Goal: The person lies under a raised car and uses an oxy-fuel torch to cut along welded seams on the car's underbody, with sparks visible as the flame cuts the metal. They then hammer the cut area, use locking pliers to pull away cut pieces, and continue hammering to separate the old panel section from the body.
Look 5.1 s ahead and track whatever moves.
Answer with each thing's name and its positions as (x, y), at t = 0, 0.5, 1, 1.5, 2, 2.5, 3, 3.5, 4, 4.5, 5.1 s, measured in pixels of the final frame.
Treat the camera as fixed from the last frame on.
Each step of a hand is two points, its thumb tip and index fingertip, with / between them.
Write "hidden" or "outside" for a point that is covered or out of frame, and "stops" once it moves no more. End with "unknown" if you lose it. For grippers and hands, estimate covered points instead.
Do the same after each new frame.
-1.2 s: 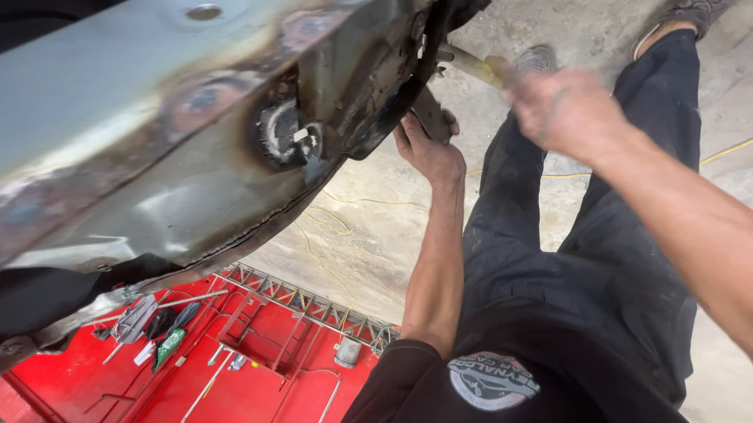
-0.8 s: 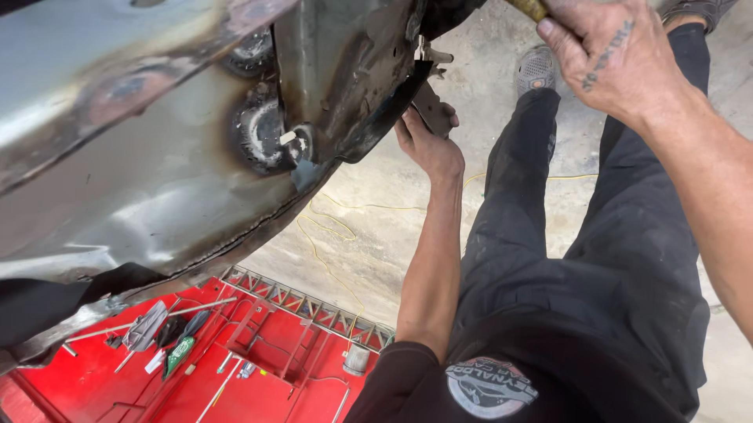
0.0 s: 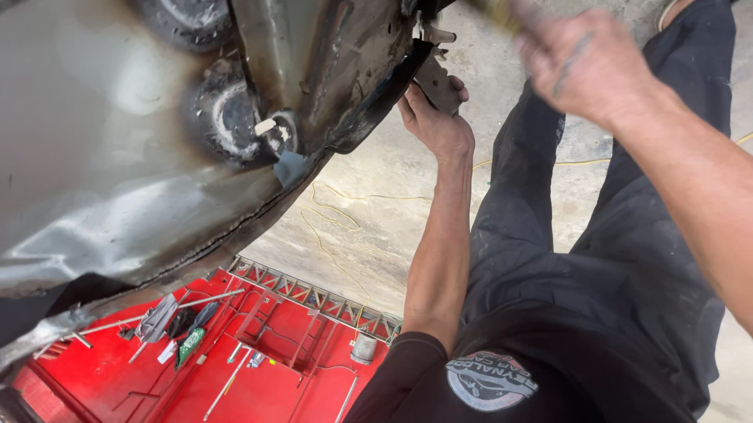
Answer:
yellow-handled body hammer: (499, 14) (517, 18) (530, 12) (543, 7) (496, 36) (495, 53) outside (500, 53) (562, 166) (439, 200) (405, 160)
flat steel dolly block: (438, 87) (430, 96) (427, 102) (420, 108) (425, 103) (430, 94) (429, 102) (431, 97) (450, 177) hidden hidden
left hand: (405, 83)/(411, 65) (400, 93)/(407, 75) (398, 101)/(405, 85) (390, 105)/(398, 89) (393, 100)/(403, 83) (398, 89)/(411, 74) (394, 95)/(416, 88) (401, 94)/(419, 84) (423, 197)/(437, 160) (404, 54)/(406, 58) (352, 85)/(365, 72)
right hand: (524, 38)/(511, 2) (539, 46)/(526, 5) (565, 14)/(572, 24) (541, 50)/(540, 26) (530, 62)/(518, 26) (528, 75)/(514, 28) (570, 37)/(571, 30) (529, 86)/(522, 47) (570, 195)/(582, 171) (461, 223)/(452, 196) (438, 189)/(428, 166)

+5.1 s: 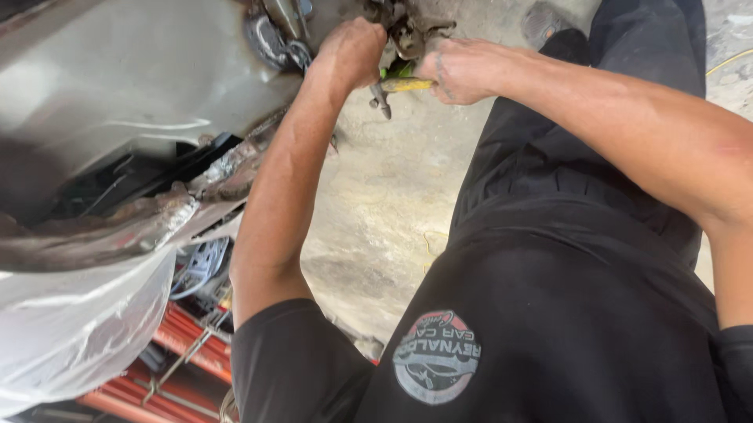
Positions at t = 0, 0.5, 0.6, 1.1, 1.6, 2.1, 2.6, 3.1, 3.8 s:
yellow-handled body hammer: (407, 85) (433, 118) (439, 112) (420, 80) (439, 117) (411, 72) (426, 92) (420, 77) (393, 81)
left hand: (365, 63)/(371, 53) (361, 59)/(368, 51) (362, 57)/(369, 48) (364, 57)/(370, 49) (361, 56)/(369, 48) (362, 65)/(370, 55) (367, 68)/(374, 57) (369, 66)/(376, 58) (339, 69)/(346, 62)
right hand: (439, 94)/(429, 86) (450, 111)/(438, 108) (449, 106)/(433, 98) (438, 90)/(427, 80) (449, 87)/(432, 89) (428, 82)/(421, 73) (444, 78)/(431, 76) (441, 67)/(431, 64) (429, 92)/(410, 88)

